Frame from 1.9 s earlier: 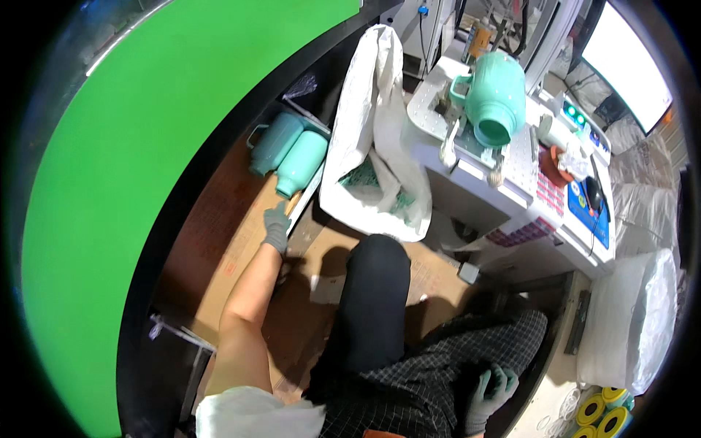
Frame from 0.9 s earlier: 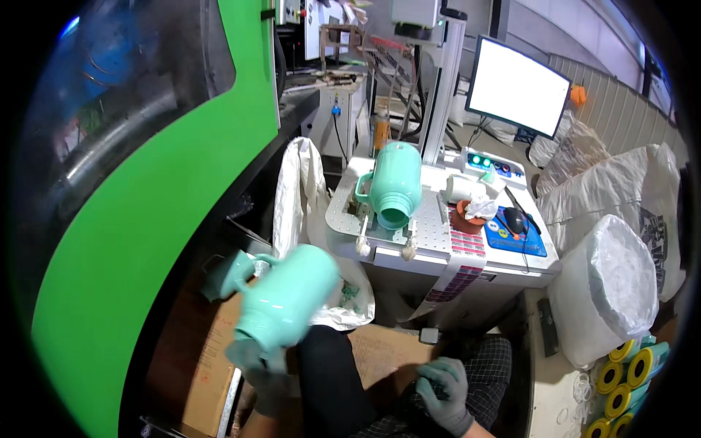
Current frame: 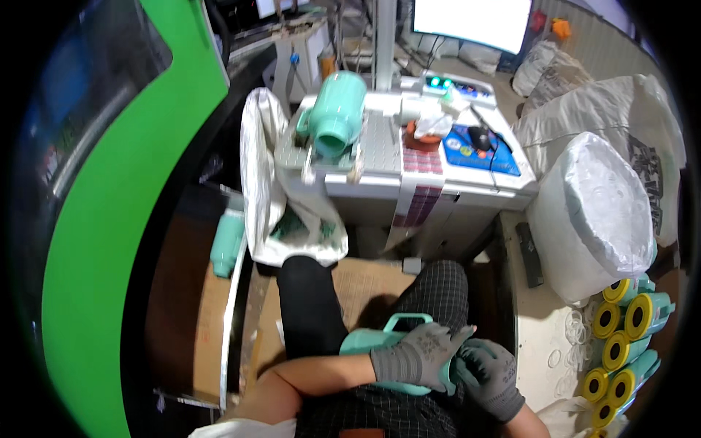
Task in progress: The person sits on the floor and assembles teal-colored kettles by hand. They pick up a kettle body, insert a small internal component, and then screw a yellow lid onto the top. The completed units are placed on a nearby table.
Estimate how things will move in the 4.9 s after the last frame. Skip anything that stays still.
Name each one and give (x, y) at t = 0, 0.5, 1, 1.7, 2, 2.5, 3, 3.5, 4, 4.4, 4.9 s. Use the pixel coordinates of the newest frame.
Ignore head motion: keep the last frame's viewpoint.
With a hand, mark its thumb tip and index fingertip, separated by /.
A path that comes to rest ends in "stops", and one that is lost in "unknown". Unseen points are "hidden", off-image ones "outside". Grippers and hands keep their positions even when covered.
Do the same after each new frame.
teal kettle body: (389, 357) (378, 356) (352, 352) (419, 353) (429, 354) (400, 335) (388, 340) (393, 345) (421, 362) (499, 304) (483, 312)
white gasket ring: hidden hidden hidden (553, 352) (443, 314) (393, 329) hidden hidden hidden hidden hidden
teal plastic sprue piece: (411, 327) (402, 285) (393, 245) hidden hidden hidden hidden hidden hidden hidden hidden
strip of barcode stickers: (419, 192) (419, 192) (419, 192) (419, 192) (419, 192) (419, 192) (419, 192) (419, 192) (419, 192) (404, 190) (417, 198)
left hand: (446, 385)/(471, 323) (441, 396)/(467, 342) (411, 398)/(424, 345) (392, 367)/(419, 329) (398, 365)/(422, 311) (383, 373)/(383, 348) (371, 334)/(381, 319) (380, 325)/(383, 321) (401, 366)/(402, 322) (389, 225)/(370, 208) (392, 238)/(388, 224)
right hand: (459, 368)/(464, 350) (447, 388)/(451, 374) (370, 244)/(391, 203) (545, 358)/(550, 356) (434, 337)/(439, 326) (379, 383)/(389, 351) (367, 366)/(382, 351) (365, 370)/(386, 359) (439, 391)/(470, 353) (516, 369)/(521, 345) (470, 376)/(513, 350)

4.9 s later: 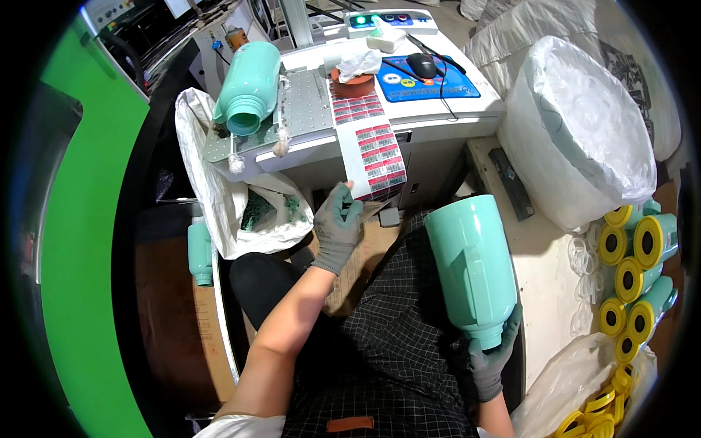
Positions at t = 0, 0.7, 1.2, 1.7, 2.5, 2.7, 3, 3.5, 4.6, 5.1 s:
teal kettle body: (473, 266) (461, 281) (455, 280) (446, 191) (239, 82) (240, 81) (248, 85) stops
teal kettle body: (249, 87) (249, 87) (249, 87) (234, 87) (292, 329) (295, 330) (304, 339) (366, 366) (339, 311) (379, 342)
red barcode sticker: (360, 194) (434, 257) (432, 253) (429, 139) hidden hidden hidden hidden hidden hidden
left hand: (354, 201)/(346, 186) (422, 254)/(423, 247) (381, 255)/(359, 250) (239, 132)/(249, 107) (309, 322)/(291, 268) (310, 324)/(296, 270) (277, 327)/(273, 275) (250, 360)/(230, 258) (310, 294)/(293, 227) (369, 341)/(376, 287)
right hand: (471, 339)/(516, 302) (443, 354)/(497, 322) (445, 354)/(497, 319) (482, 277)/(520, 222) (252, 134)/(232, 103) (254, 127)/(233, 101) (279, 210)/(259, 177) (496, 311)/(519, 294) (536, 338)/(554, 327) (584, 437)/(599, 428)

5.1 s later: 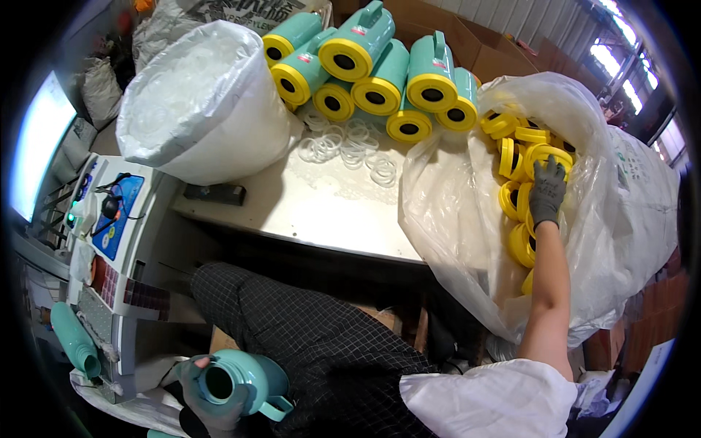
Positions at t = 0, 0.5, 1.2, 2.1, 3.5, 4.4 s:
teal kettle body: (241, 383) (243, 385) (238, 394) (216, 418) (199, 380) (329, 27)
yellow lid: hidden hidden (484, 176) (316, 348) (125, 389) (322, 104)
yellow lid: hidden (478, 188) (530, 300) stops
left hand: (241, 388)/(204, 359) (233, 388)/(202, 364) (233, 400)/(200, 376) (189, 425)/(175, 422) (194, 404)/(196, 391) (227, 378)/(207, 360)
right hand: (538, 183)/(539, 162) (484, 171)/(500, 161) (472, 190)/(467, 169) (331, 297)/(320, 301) (247, 343)/(219, 306) (379, 70)/(348, 55)

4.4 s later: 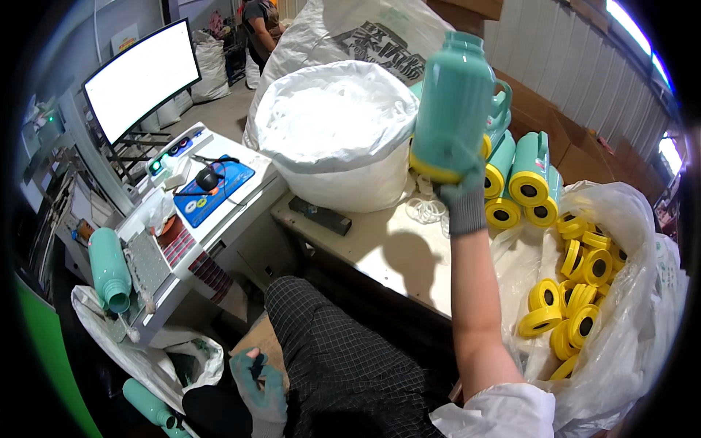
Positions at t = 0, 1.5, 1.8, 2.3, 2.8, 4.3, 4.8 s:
teal kettle body: (455, 107) (469, 112) stops
teal kettle body: (147, 402) (148, 408) (166, 412) (301, 406) (320, 417) (261, 427) (275, 430)
yellow lid: (436, 169) (458, 119) stops
teal plastic sprue piece: hidden hidden hidden (295, 397) hidden (347, 396) (363, 393)
left hand: (268, 373)/(254, 351) (153, 420)/(151, 436) (172, 436)/(140, 434) (318, 414)/(280, 366) (367, 425)/(359, 365) (338, 425)/(302, 381) (366, 415)/(333, 377)
right hand: (476, 148)/(453, 129) (355, 342)/(353, 321) (283, 392)/(262, 356) (326, 401)/(317, 375) (360, 410)/(358, 407) (351, 408)/(350, 388) (363, 406)/(361, 383)

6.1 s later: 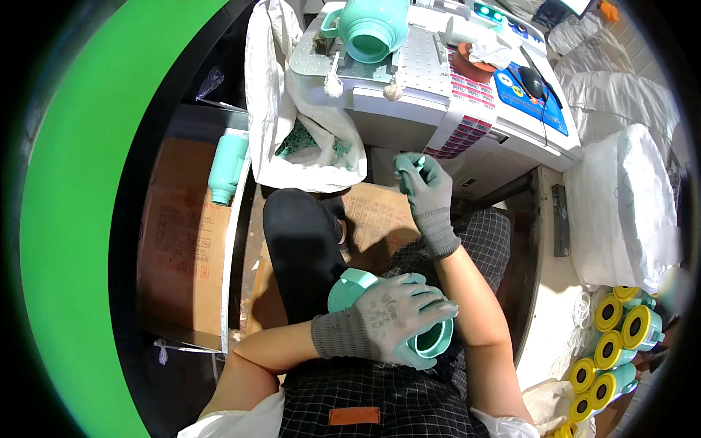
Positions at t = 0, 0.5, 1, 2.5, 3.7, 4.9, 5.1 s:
teal kettle body: (383, 314) (378, 312) (464, 321) (435, 320) (424, 304) (513, 278) (511, 274)
strip of barcode stickers: (464, 126) (464, 126) (464, 126) (464, 126) (464, 126) (450, 124) (456, 135)
left hand: (432, 365)/(450, 310) (420, 365)/(446, 308) (403, 321)/(441, 279) (412, 291)/(404, 276) (419, 271)/(422, 258) (438, 180)/(431, 166) (436, 190)/(429, 165)
right hand: (397, 162)/(395, 165) (389, 155)/(382, 154) (529, 303)/(533, 300) (411, 315)/(424, 276) (405, 308)/(425, 289) (492, 338)/(532, 326) (486, 337)/(530, 324)

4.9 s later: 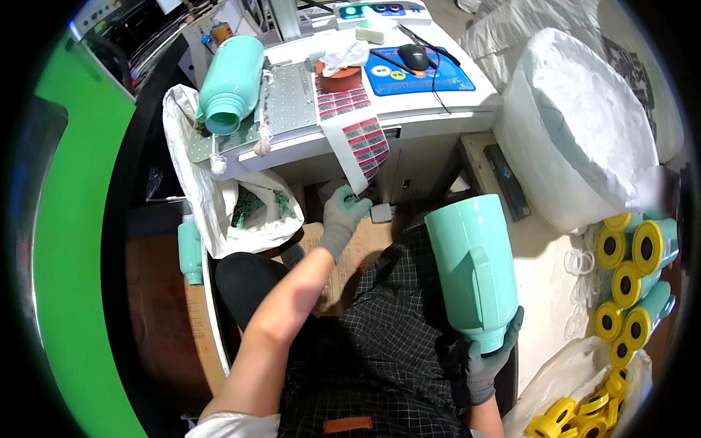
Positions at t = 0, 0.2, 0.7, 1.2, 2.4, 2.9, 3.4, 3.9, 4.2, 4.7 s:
teal kettle body: (231, 81) (231, 81) (231, 81) (231, 81) (189, 98) (289, 333) (306, 337) (328, 324) (350, 329) (332, 266)
teal kettle body: (474, 268) (470, 266) (462, 277) (457, 281) (440, 140) (224, 83) (240, 70) (234, 83) stops
yellow lid: (561, 412) (561, 412) (561, 412) (561, 412) (561, 412) (561, 412) (561, 412) (561, 412) (562, 415) (451, 295)
red barcode sticker: hidden hidden (356, 206) (427, 256) (404, 89) hidden hidden hidden hidden hidden
strip of barcode stickers: (357, 140) (362, 149) (365, 152) (351, 134) stops
left hand: (367, 200)/(356, 188) (363, 212)/(348, 191) (349, 214)/(344, 203) (414, 255)/(419, 250) (213, 138)/(192, 109) (315, 326)/(290, 280) (308, 334)/(289, 287) (287, 296)/(283, 251) (319, 292)/(326, 256) (250, 258)/(262, 241)
right hand: (473, 339)/(520, 307) (468, 338)/(517, 306) (452, 347)/(504, 314) (441, 352)/(498, 317) (472, 219)/(515, 169) (237, 126)/(215, 92) (221, 130)/(208, 109) (526, 329)/(549, 314) (539, 422)/(551, 412) (465, 293)/(482, 279)

